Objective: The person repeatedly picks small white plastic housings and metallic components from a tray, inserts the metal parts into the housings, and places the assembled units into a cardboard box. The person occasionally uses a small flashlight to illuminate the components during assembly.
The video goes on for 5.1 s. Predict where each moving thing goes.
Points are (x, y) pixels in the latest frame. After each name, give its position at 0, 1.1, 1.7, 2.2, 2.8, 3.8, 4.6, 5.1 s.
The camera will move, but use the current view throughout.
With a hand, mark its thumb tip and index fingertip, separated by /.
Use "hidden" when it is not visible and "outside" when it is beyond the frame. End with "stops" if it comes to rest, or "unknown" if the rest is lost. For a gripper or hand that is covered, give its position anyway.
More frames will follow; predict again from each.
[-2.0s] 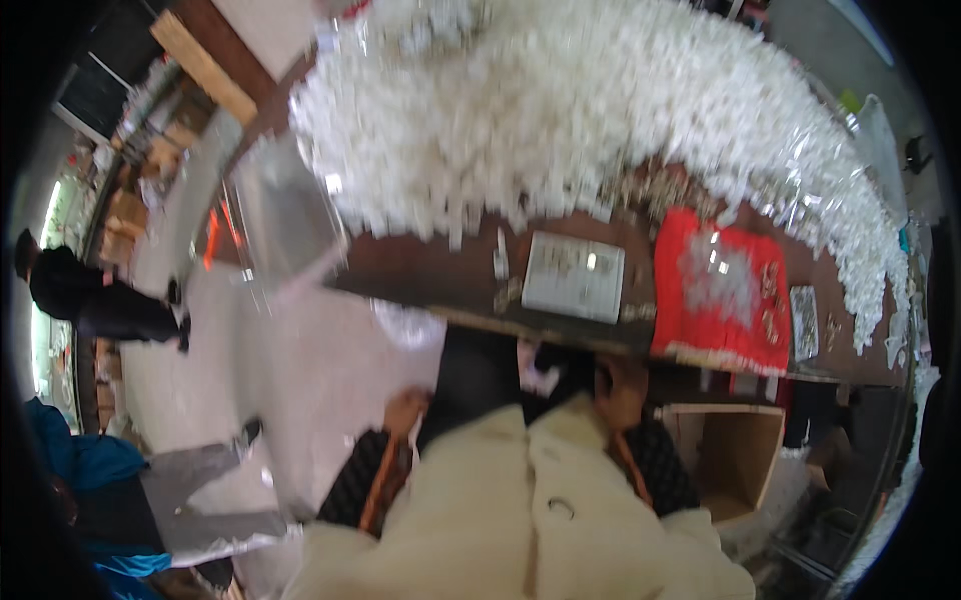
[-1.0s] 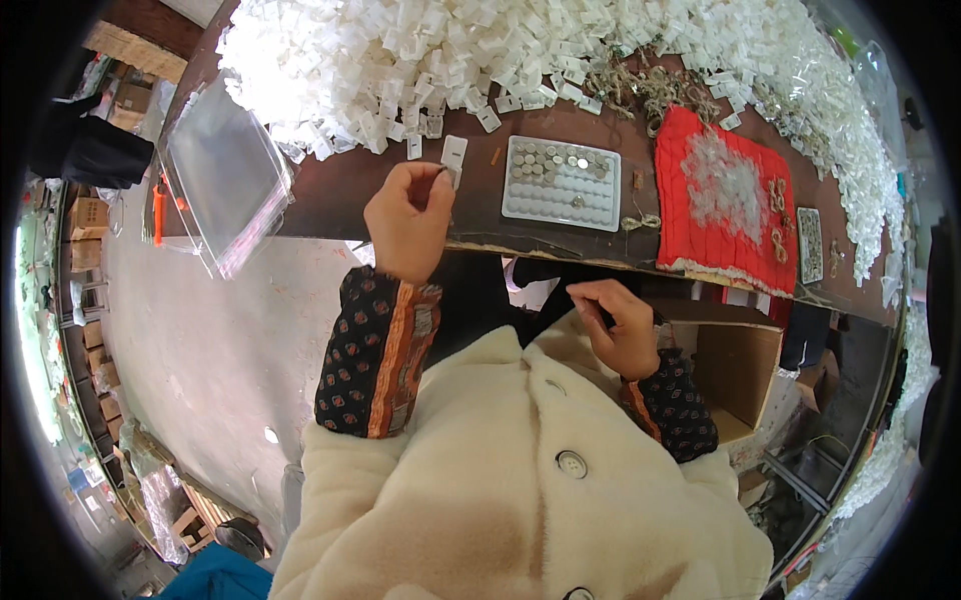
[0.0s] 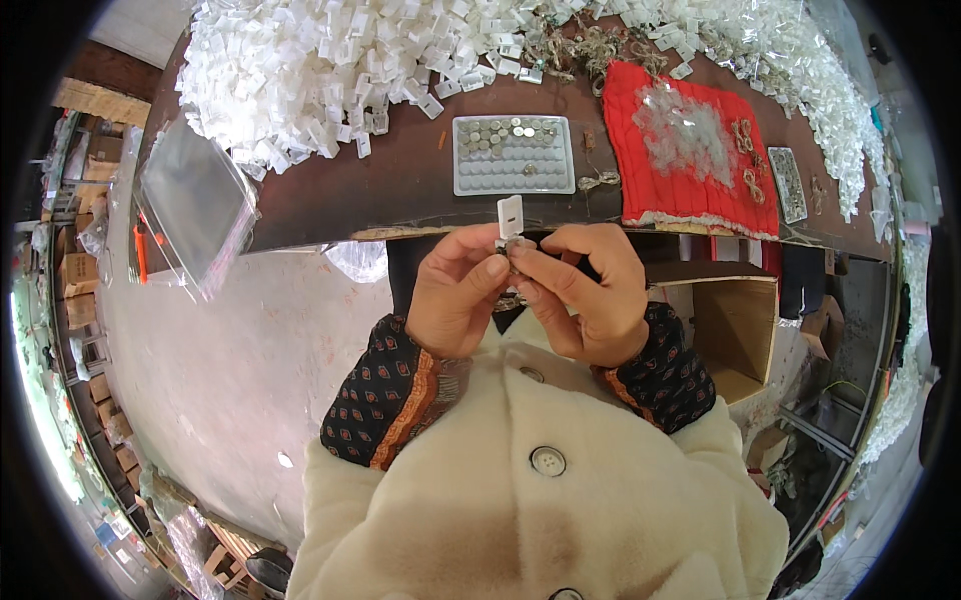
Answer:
white plastic battery housing: (509, 229) (483, 213) (492, 216) (495, 214) (496, 212) (475, 217) (468, 198) (476, 200)
bundled LED wire string: (508, 300) (491, 262) (491, 268) (499, 269) (498, 267) (484, 273) (487, 256) (496, 252)
left hand: (494, 262)/(502, 229) (458, 224)/(474, 209) (472, 225)/(483, 212) (476, 225)/(486, 212) (476, 221)/(488, 206) (447, 224)/(465, 209) (445, 217)/(451, 198) (460, 236)/(462, 209)
right hand: (533, 279)/(523, 255) (553, 147)/(547, 135) (550, 152)/(548, 144) (547, 152)/(541, 143) (548, 153)/(537, 142) (548, 156)/(530, 138) (515, 187)/(515, 169) (509, 240)/(486, 202)

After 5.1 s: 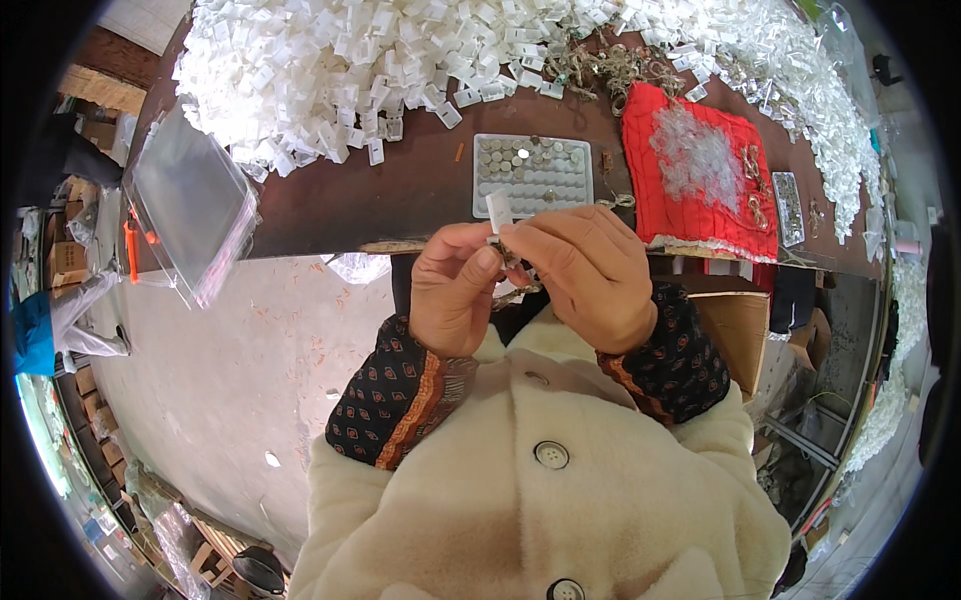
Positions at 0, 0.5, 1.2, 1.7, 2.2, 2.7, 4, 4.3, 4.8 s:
white plastic battery housing: (499, 220) (492, 220) (502, 222) (503, 225) (490, 224) (501, 253) (528, 248) (526, 249) (556, 269)
bundled LED wire string: (520, 277) (507, 279) (519, 288) (513, 301) (497, 306) (510, 303) (532, 300) (531, 300) (563, 319)
left hand: (483, 258)/(485, 231) (470, 234)/(476, 215) (480, 244)/(486, 223) (480, 254)/(489, 233) (470, 250)/(478, 231) (471, 246)/(497, 230) (510, 236)/(518, 240) (510, 238)/(519, 238) (532, 269)/(539, 250)
right hand: (535, 266)/(519, 230) (584, 165)/(582, 148) (528, 228)/(533, 213) (531, 247)/(520, 235) (511, 281)/(508, 246) (519, 249)/(517, 233) (688, 202)/(693, 194) (694, 205)/(698, 201) (598, 256)/(599, 251)

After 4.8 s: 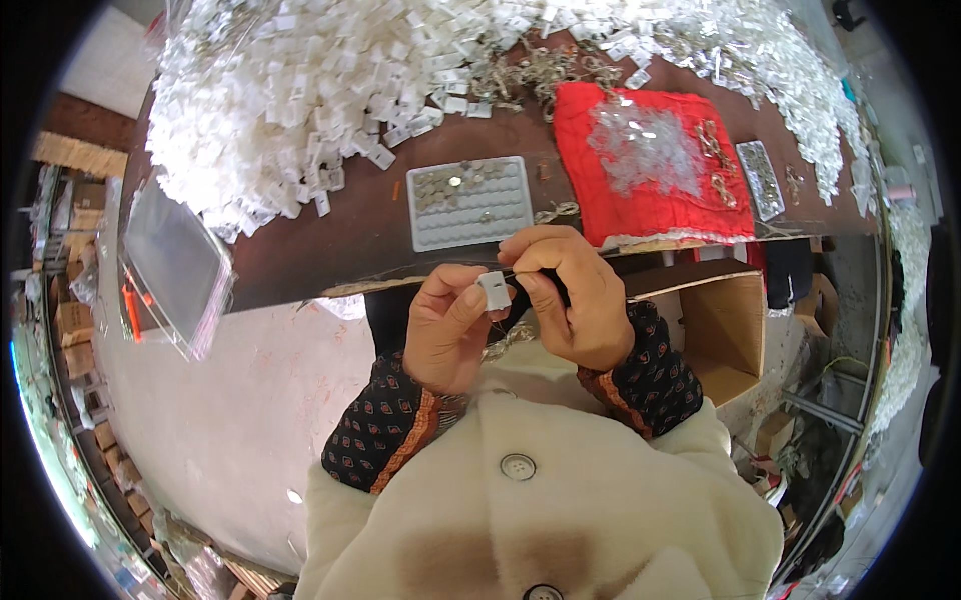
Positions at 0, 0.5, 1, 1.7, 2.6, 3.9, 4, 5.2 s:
white plastic battery housing: (494, 291) (479, 294) (465, 278) (473, 278) hidden hidden hidden (383, 311)
bundled LED wire string: (508, 339) (492, 343) (482, 321) (531, 278) hidden (518, 257) (524, 257) (520, 296)
white plastic battery housing: (381, 156) (381, 156) (381, 156) (381, 156) (381, 156) (455, 238) (455, 240) (417, 279)
left hand: (468, 295)/(476, 275) (466, 296)/(466, 278) (444, 273)/(463, 255) (486, 290)/(482, 260) (427, 233)/(428, 217) (460, 243)/(453, 219) (468, 252)/(462, 225) (442, 302)/(415, 277)
right hand: (528, 274)/(526, 269) (502, 296)/(494, 287) (551, 174)/(564, 158) (510, 279)/(505, 260) (491, 249)/(484, 234) (482, 264)/(473, 241) (481, 266)/(471, 241) (459, 297)/(451, 275)

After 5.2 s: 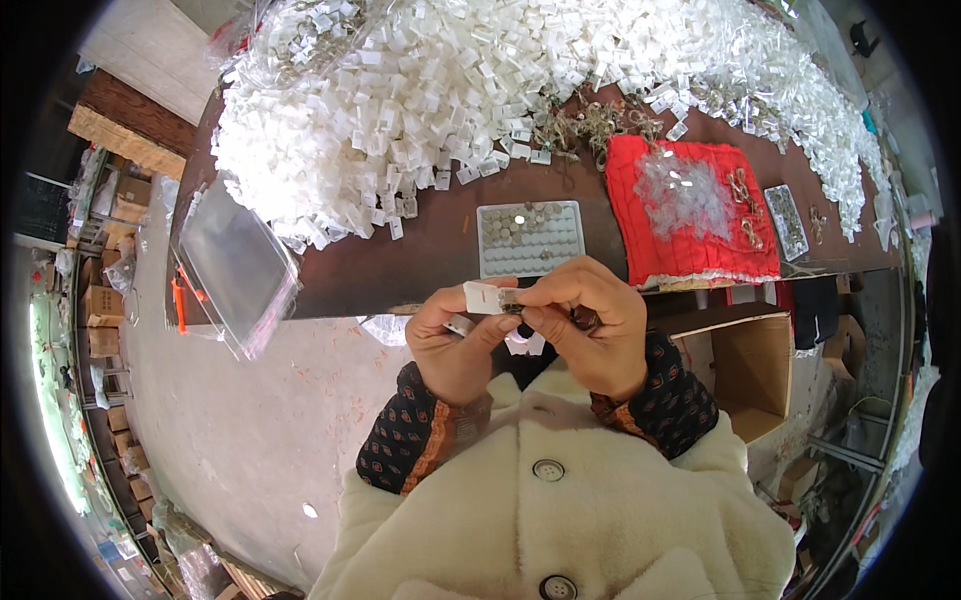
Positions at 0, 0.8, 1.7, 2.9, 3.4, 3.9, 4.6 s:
bundled LED wire string: (580, 316) (564, 322) (524, 324) (517, 319) (516, 332) (517, 320) (523, 321)
white plastic battery housing: (491, 298) (483, 280) (472, 273) (487, 267) (491, 268) (480, 268) (499, 268)
left hand: (510, 320)/(490, 297) (494, 309)/(469, 299) (470, 303)/(460, 291) (478, 293)/(476, 281) (484, 299)/(484, 287) (470, 289)/(468, 277) (484, 281)/(487, 274)
right hand: (528, 315)/(525, 295) (529, 317)/(515, 281) (523, 326)/(511, 292) (523, 279)/(515, 265) (519, 300)/(496, 275) (559, 256)/(556, 242) (540, 263)/(534, 249)

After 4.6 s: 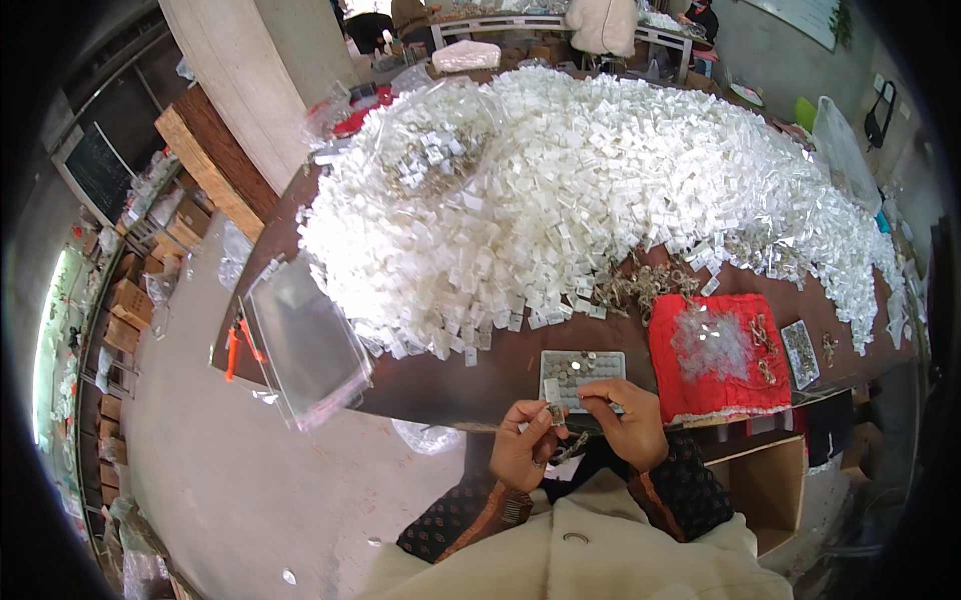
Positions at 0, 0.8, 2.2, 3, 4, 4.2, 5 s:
bundled LED wire string: (568, 447) (571, 447) (571, 458) (587, 459) (575, 469) stops
white plastic battery housing: (554, 402) (565, 394) (566, 416) (562, 424) (570, 427) stops
left hand: (540, 411)/(543, 405) (549, 409)/(553, 403) (548, 415)/(557, 415) (541, 417)/(555, 412) (555, 419)/(563, 421) (554, 421)/(563, 423) (561, 420)/(570, 426)
right hand: (590, 401)/(587, 390) (580, 411)/(581, 405) (577, 404)/(573, 396) (575, 436)/(577, 428) (692, 386)/(699, 379) (687, 384)/(693, 380) (699, 382)/(705, 375)

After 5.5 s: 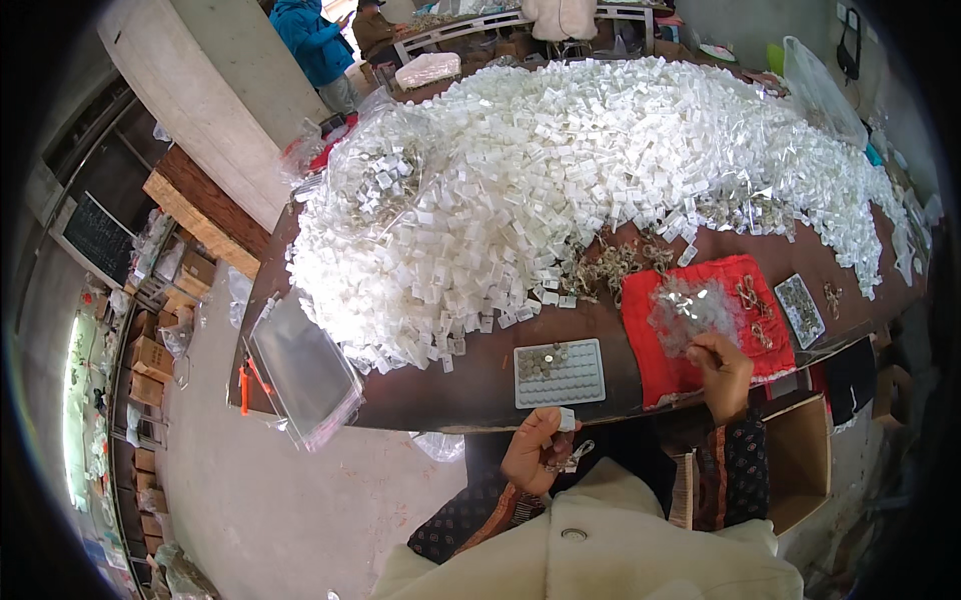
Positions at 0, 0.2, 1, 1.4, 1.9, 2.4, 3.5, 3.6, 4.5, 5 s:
bundled LED wire string: (575, 454) (576, 455) (573, 455) (570, 457) (573, 459) (552, 469) (561, 454) (560, 452) (567, 453) hidden
white plastic battery housing: (565, 420) (566, 421) (563, 419) (563, 420) (565, 423) (560, 436) (572, 416) (575, 414) (564, 411) (562, 397)
left hand: (554, 413)/(558, 416) (551, 414)/(556, 417) (549, 412)/(557, 416) (549, 413)/(556, 415) (550, 420)/(556, 420) (546, 428)/(550, 423) (565, 417)/(562, 413) (566, 416)/(563, 412) (559, 407)/(558, 405) (547, 388)/(562, 383)
right hand: (695, 351)/(697, 341) (698, 349)/(701, 339) (703, 342)/(692, 333) (696, 332)/(693, 323) (621, 395)/(615, 385) (580, 441)/(578, 432) (585, 417)/(590, 415) (590, 413)/(595, 412) (570, 416)/(549, 388) (585, 396)/(568, 380)

